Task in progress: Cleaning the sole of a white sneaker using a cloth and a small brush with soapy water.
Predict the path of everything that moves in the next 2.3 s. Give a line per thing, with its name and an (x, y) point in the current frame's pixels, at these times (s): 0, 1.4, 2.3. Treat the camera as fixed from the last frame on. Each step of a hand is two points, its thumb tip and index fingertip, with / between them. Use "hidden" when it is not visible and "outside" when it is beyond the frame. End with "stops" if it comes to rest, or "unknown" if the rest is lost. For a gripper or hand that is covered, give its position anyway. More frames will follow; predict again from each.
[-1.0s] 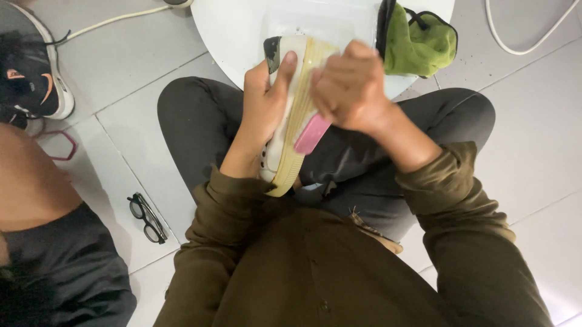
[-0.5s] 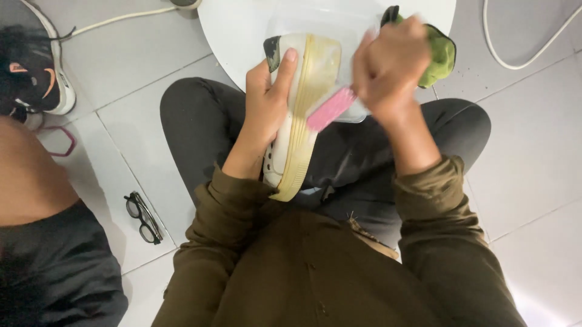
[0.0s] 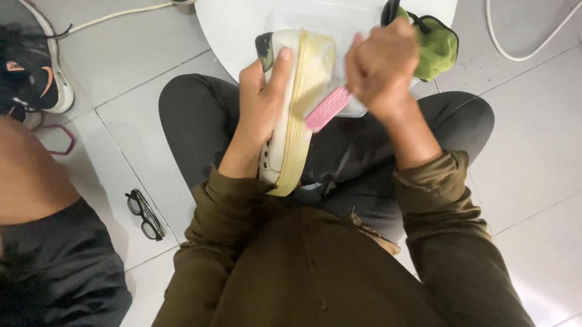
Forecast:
white sneaker with yellowish sole: (295, 109) (284, 94) (293, 108)
small pink brush: (332, 105) (332, 97) (325, 90)
left hand: (286, 52)/(269, 84) (259, 53)/(256, 89) (287, 59)/(268, 95)
right hand: (361, 39)/(362, 80) (380, 39)/(377, 79) (361, 27)/(367, 72)

